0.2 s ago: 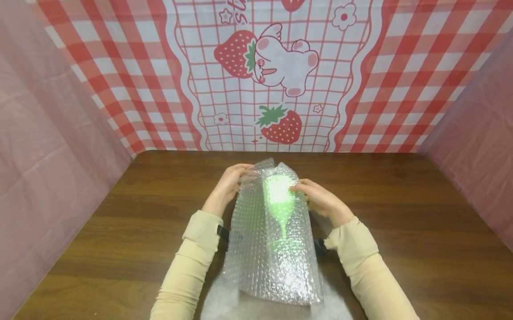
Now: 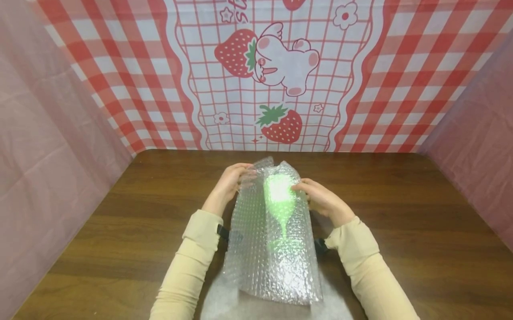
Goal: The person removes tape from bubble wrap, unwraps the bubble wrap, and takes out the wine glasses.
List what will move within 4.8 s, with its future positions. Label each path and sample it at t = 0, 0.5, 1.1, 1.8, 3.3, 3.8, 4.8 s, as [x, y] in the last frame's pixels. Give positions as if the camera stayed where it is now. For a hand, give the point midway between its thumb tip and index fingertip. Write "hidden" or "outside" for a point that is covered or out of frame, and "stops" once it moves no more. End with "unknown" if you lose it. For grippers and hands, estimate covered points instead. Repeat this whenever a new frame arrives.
clear bubble wrap sheet: [273, 236] [272, 236] [272, 236] [272, 235] [274, 234] [278, 235] [291, 235]
left hand: [256, 168] [256, 168] [255, 168] [254, 169] [256, 169] [253, 167] [245, 165]
right hand: [298, 185] [299, 185] [300, 186] [303, 186] [311, 169] [313, 163] [330, 178]

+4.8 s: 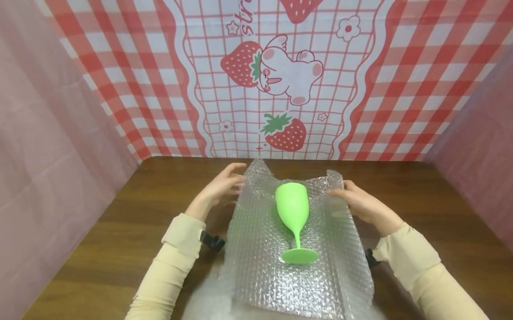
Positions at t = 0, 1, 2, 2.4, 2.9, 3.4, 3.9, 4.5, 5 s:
clear bubble wrap sheet: [295, 244] [302, 245] stops
left hand: [250, 173] [248, 186] [245, 191] [245, 185] [248, 189] stops
right hand: [335, 187] [352, 203] [353, 213] [355, 209] [363, 202] [362, 179] [347, 173] [326, 175] [317, 189]

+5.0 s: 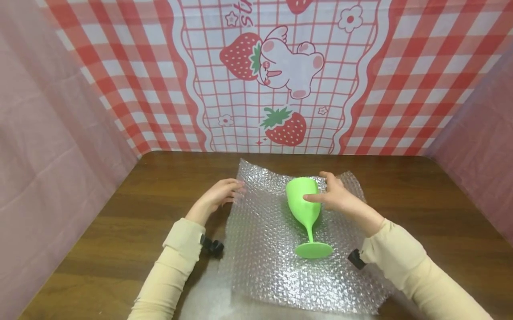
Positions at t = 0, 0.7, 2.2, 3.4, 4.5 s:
clear bubble wrap sheet: [303, 239] [303, 240] [301, 235] [299, 228] [300, 228]
green plastic wine glass: [306, 212] [306, 212] [315, 201] [326, 184] [349, 174]
right hand: [317, 183] [315, 199] [324, 198] [333, 186] [349, 160]

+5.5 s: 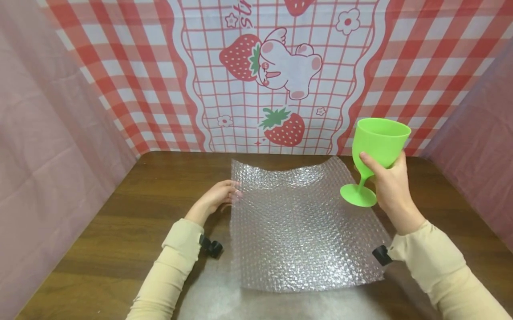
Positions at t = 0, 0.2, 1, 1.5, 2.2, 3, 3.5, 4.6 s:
green plastic wine glass: [374, 156] [381, 155] [395, 162] [397, 168] [399, 176] [395, 179] stops
right hand: [374, 147] [382, 146] [398, 152] [401, 158] [406, 168] [400, 175] [390, 177] [410, 180]

